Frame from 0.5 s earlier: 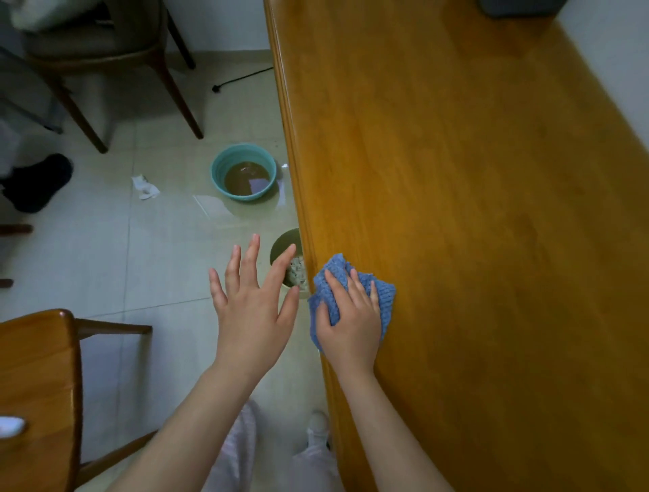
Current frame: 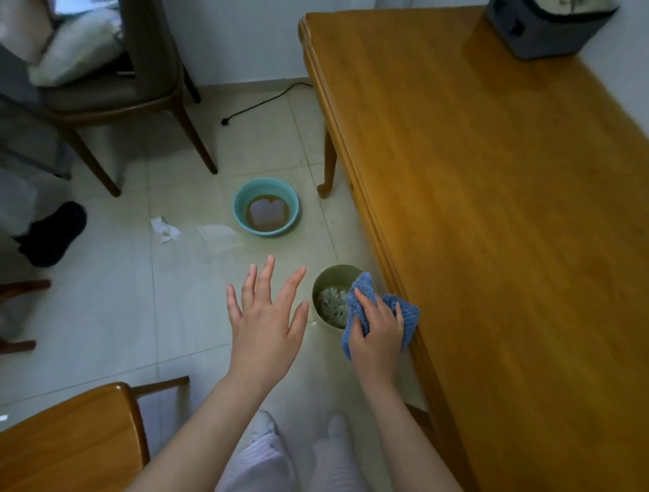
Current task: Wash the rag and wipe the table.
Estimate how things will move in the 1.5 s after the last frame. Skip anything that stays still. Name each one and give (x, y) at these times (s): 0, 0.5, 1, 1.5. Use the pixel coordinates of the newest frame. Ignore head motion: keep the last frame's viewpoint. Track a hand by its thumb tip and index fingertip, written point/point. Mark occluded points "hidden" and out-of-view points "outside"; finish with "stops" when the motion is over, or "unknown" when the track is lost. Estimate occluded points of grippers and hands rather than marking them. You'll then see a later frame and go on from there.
blue knitted rag: (377, 312) (272, 236) (232, 185) (249, 194)
left hand: (303, 301)/(302, 266) (261, 225)/(266, 225) (229, 176)/(229, 171) (243, 192)/(243, 185)
right hand: (355, 315)/(354, 292) (275, 227)/(280, 220) (246, 178)/(269, 173) (259, 199)/(262, 196)

